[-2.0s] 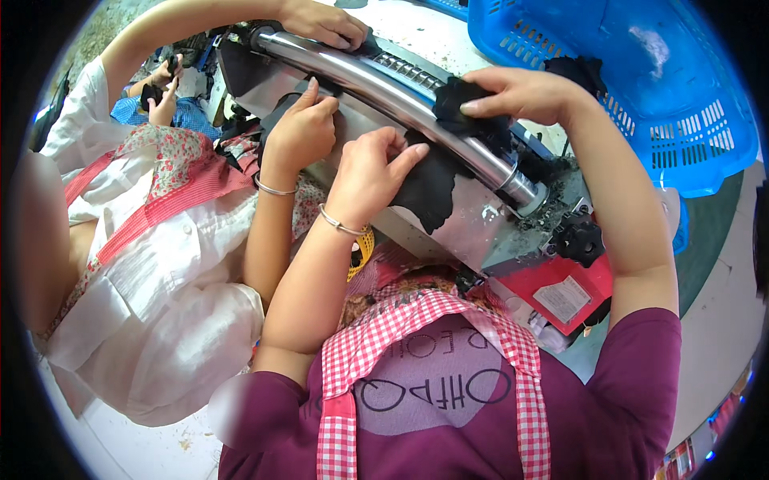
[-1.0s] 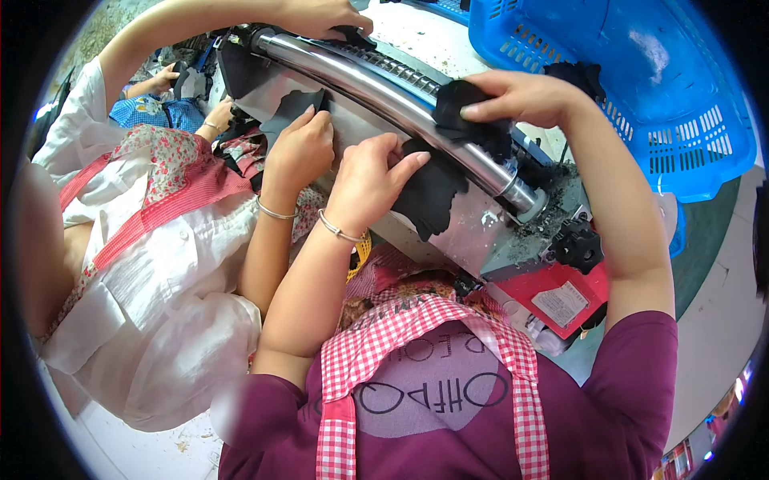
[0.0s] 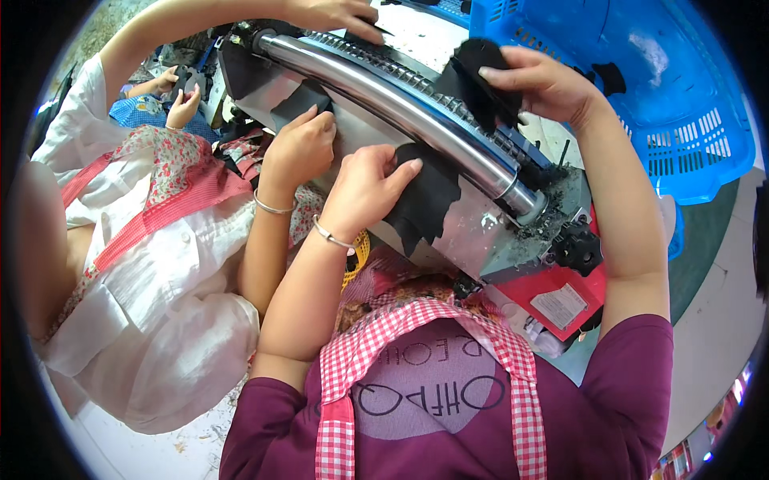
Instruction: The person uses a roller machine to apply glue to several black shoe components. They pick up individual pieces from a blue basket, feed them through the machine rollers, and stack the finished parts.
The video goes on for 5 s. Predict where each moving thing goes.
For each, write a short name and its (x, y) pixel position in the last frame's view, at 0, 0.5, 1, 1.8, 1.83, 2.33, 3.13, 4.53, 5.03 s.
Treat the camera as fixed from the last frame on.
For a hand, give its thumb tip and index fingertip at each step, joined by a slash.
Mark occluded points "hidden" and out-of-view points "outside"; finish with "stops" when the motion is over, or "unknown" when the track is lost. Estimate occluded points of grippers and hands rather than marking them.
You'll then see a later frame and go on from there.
stack of small black shoe pieces: (481, 82) (488, 84) (485, 93) (494, 97) (516, 77) (563, 95) stops
left hand: (415, 169)/(395, 176) (410, 176)/(399, 181) (413, 178)/(403, 185) (415, 186)/(411, 180) (411, 191)/(408, 183) (409, 215)/(407, 204) (407, 210)/(404, 198) (412, 224)/(410, 211) (409, 237)/(406, 224)
right hand: (482, 88)/(459, 82) (491, 86)/(467, 77) (487, 104)/(461, 92) (501, 101)/(487, 76) (524, 79)/(506, 59) (561, 85)/(575, 76) (598, 100)/(601, 93) (568, 105)/(572, 90) (567, 111)/(566, 89)

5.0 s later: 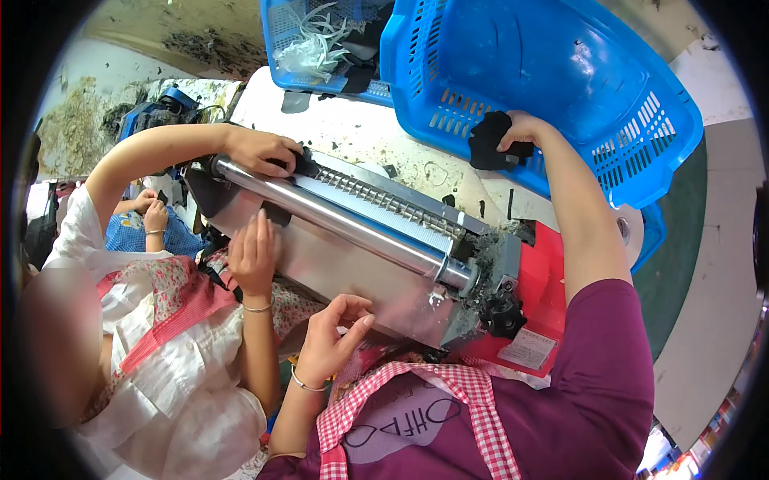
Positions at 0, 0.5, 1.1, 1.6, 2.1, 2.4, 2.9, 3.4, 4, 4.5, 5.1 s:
stack of small black shoe pieces: (496, 142) (501, 134) (372, 346) (357, 357) (360, 367) (353, 376) (364, 367) (382, 371) (390, 373) (391, 368) (388, 362)
left hand: (370, 319)/(366, 307) (371, 333)/(367, 320) (359, 367)/(383, 323) (344, 374)/(360, 353) (360, 389)/(372, 368) (334, 379)/(362, 381) (307, 373)/(369, 355) (333, 379)/(401, 356) (341, 360)/(394, 374) (323, 358)/(397, 368) (328, 367)/(399, 349)
right hand: (504, 153)/(501, 129) (502, 141)/(501, 123) (393, 390)/(388, 317) (392, 371)/(389, 346) (393, 400)/(397, 398) (366, 401)/(357, 403) (367, 393)/(362, 391) (399, 403)/(399, 389) (388, 410)/(387, 400) (402, 399)/(405, 385) (385, 390)/(402, 385)

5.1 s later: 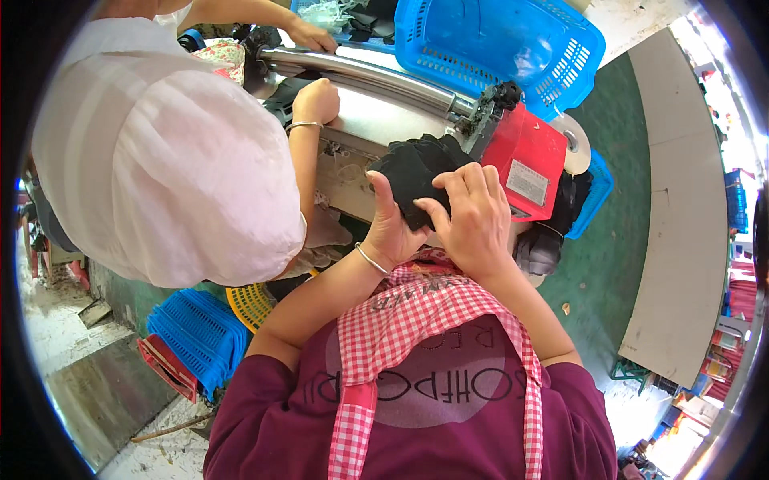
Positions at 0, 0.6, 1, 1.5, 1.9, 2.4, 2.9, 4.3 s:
stack of small black shoe pieces: (421, 175) (419, 180) (405, 199) (357, 243) (417, 238) (515, 242) hidden (612, 198)
thin rubber band: hidden hidden hidden (483, 260) (521, 247) (579, 225) (604, 263) hidden
left hand: (363, 172)/(429, 162) (364, 176)/(424, 162) (417, 209)/(430, 196) (367, 238)/(378, 224) (446, 253)/(451, 235) (564, 253)/(567, 236) (570, 244)/(567, 234) (578, 187)/(576, 205)
right hand: (421, 206)/(443, 182) (437, 203)/(443, 184) (436, 212)/(456, 176) (484, 258)/(488, 256) (487, 252)/(491, 246) (588, 229)/(591, 221) (607, 281)/(610, 257) (614, 222)/(604, 218)

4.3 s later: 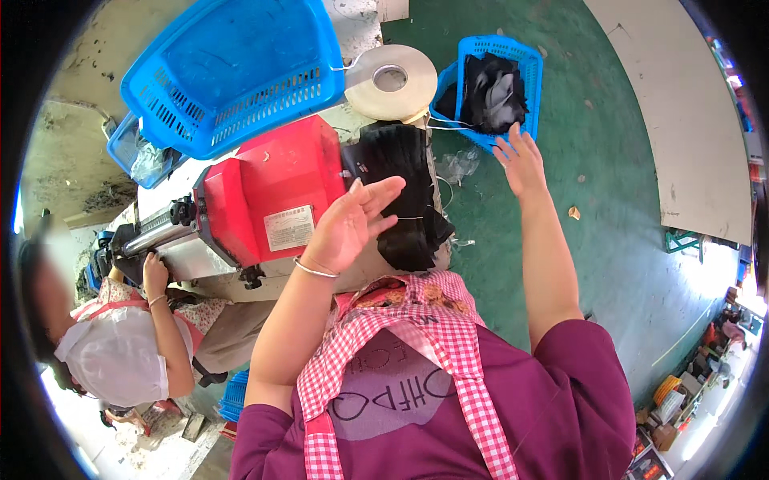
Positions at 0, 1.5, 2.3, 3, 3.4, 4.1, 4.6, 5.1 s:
bundle of long black shoe pieces: (399, 192) (399, 192) (399, 192) (399, 192) (399, 192) (399, 192) (399, 192) (380, 217)
thin rubber band: (410, 218) (410, 218) (410, 218) (410, 218) (410, 218) (410, 218) (410, 218) (396, 286)
left hand: (348, 177)/(394, 178) (225, 357)/(232, 327) (221, 344)/(222, 307) (246, 323)/(249, 305) (245, 328)/(246, 313) (253, 331)/(286, 278) (358, 237)/(369, 204) (378, 291)/(394, 261)
right hand: (511, 131)/(504, 126) (259, 384)/(258, 377) (171, 332)/(159, 288) (177, 211)/(184, 182) (184, 186)/(207, 155) (241, 282)/(244, 217) (395, 283)/(403, 266) (382, 272)/(385, 250)

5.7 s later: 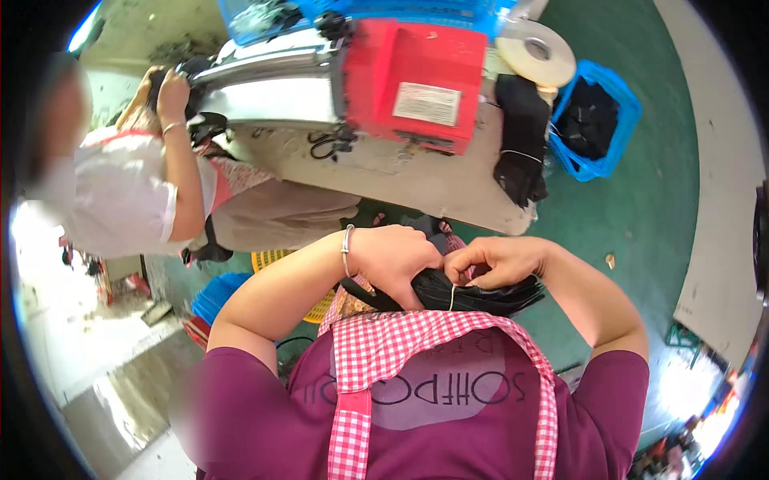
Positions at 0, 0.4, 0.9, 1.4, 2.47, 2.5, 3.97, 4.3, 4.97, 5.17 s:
bundle of long black shoe pieces: (454, 292) (286, 227) (300, 240) (319, 204) (236, 136) stops
long black shoe piece: hidden hidden hidden hidden (301, 138) (292, 136) hidden outside hidden hidden
long black shoe piece: hidden hidden hidden hidden hidden hidden hidden (316, 195) (286, 116) (285, 108)
left hand: (412, 310)/(427, 277) (275, 237)/(288, 217) (281, 263)/(306, 240) (302, 222)/(293, 208) (284, 151)/(283, 147) (280, 142)/(281, 139) (331, 194)/(327, 177) (311, 201)/(312, 187) (280, 108)/(269, 101) (279, 131)/(263, 121)
right hand: (465, 294)/(458, 292) (457, 176)/(471, 183) (346, 254)/(342, 227) (355, 176)/(366, 159) (304, 13)/(309, 22) (302, 27)/(308, 36) unknown

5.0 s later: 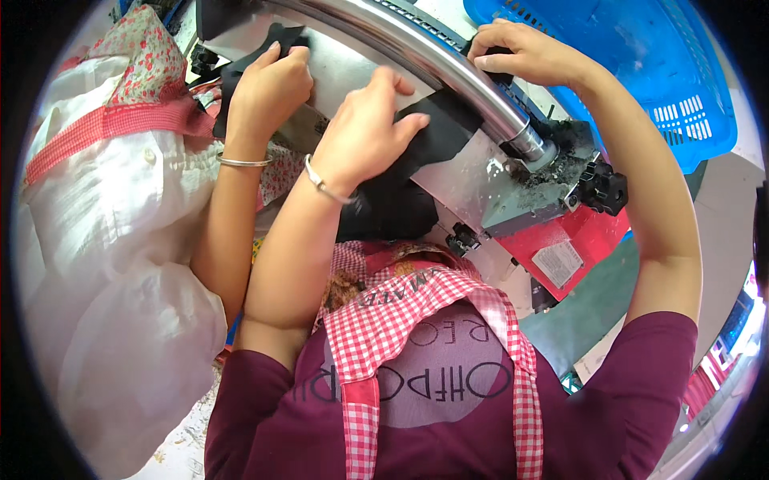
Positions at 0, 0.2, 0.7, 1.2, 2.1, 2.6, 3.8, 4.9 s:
long black shoe piece: (421, 142) (414, 115) hidden hidden hidden hidden hidden hidden
long black shoe piece: hidden hidden hidden (410, 224) (484, 51) (509, 15) hidden hidden
long black shoe piece: hidden hidden hidden hidden hidden (396, 185) (488, 39) hidden
long black shoe piece: hidden hidden hidden hidden hidden hidden (422, 145) (537, 23)
left hand: (416, 123)/(398, 92) (404, 160)/(377, 120) (391, 215)/(393, 195) (390, 226)/(389, 217) (403, 227)/(406, 204) (390, 201)/(380, 172) (416, 136)/(394, 99) (386, 210)/(394, 179)

